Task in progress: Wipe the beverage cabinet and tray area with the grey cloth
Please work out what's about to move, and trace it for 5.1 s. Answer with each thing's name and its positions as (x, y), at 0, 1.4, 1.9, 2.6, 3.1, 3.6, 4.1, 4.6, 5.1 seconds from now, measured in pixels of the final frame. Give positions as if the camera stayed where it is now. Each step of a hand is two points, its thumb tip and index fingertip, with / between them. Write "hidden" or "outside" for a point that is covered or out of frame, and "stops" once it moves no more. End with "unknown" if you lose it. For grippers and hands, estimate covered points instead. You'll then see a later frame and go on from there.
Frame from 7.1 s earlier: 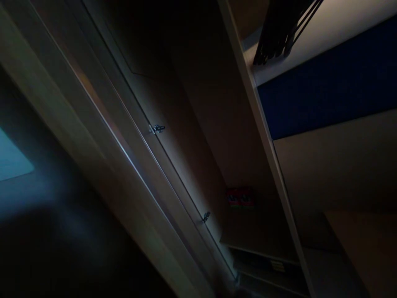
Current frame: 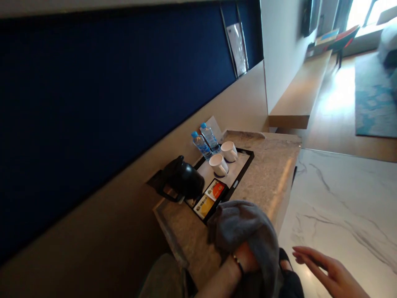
grey cloth: hidden hidden (195, 269) (193, 247) (193, 247) (193, 247) (185, 245) (183, 228) (186, 229)
yellow tea packet: (203, 206) (203, 206) (203, 206) (203, 206) (204, 206) (185, 196) (228, 207) stops
red tea packet: (215, 190) (215, 190) (215, 190) (215, 190) (213, 194) (203, 187) (237, 201) stops
right hand: (304, 259)/(293, 252) (239, 178)/(231, 179) (215, 191)/(205, 189) (217, 199)/(203, 194) (213, 188)/(208, 194) (202, 181)/(201, 184) (232, 196)/(233, 202) stops

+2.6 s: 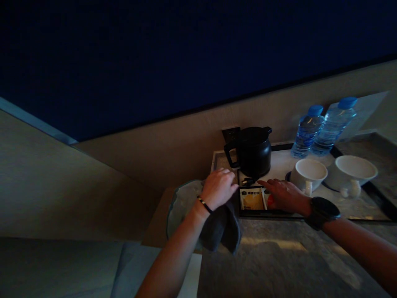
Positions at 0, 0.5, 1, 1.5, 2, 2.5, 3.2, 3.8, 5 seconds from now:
grey cloth: (220, 228) (220, 228) (220, 228) (217, 205) (224, 195) (224, 192) (235, 194) (235, 195) (220, 226)
yellow tea packet: (251, 199) (252, 195) (246, 178) (281, 241) (279, 236) (279, 231) (280, 235) (280, 230) (271, 209)
red tea packet: (270, 200) (271, 197) (276, 196) (305, 260) (295, 251) (293, 246) (295, 246) (292, 240) (288, 221)
left hand: (233, 188)/(231, 184) (246, 188)/(245, 191) (239, 177)/(241, 181) (227, 235)/(232, 230) (257, 206)/(259, 211) (258, 223)/(253, 205) (279, 211)/(283, 212) (275, 209)/(271, 211) (239, 196)/(243, 185)
right hand: (270, 202)/(259, 182) (275, 189)/(264, 186) (276, 182)/(271, 182) (298, 237)/(290, 240) (291, 228)/(282, 233) (290, 226)/(282, 230) (289, 227)/(277, 227) (288, 222)/(277, 221) (283, 203)/(275, 204)

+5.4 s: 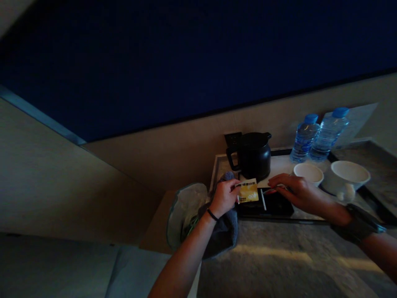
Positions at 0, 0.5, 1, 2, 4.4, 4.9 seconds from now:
grey cloth: (223, 228) (223, 228) (222, 224) (202, 177) hidden hidden
red tea packet: (277, 191) (278, 198) (274, 201) (277, 195) stops
white information card: (355, 122) (355, 122) (355, 122) (355, 122) (366, 112) (366, 115)
left hand: (243, 189)/(247, 189) (245, 191)/(251, 191) (236, 212)/(235, 185) (216, 156)/(224, 153) unknown
right hand: (275, 188)/(269, 189) (273, 183)/(270, 185) (270, 189)/(265, 192) (260, 170)/(252, 150) (377, 122)/(367, 120) (365, 123)/(378, 126)

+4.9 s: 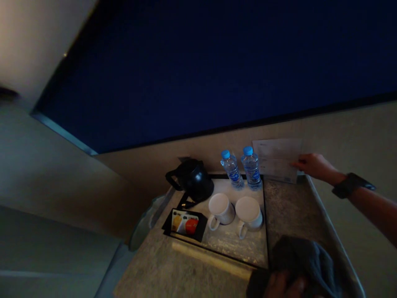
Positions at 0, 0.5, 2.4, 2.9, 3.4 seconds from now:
grey cloth: hidden (282, 288) outside outside hidden
white information card: (277, 160) (288, 166) stops
right hand: (290, 165)/(300, 170) (302, 173)/(311, 177) unknown

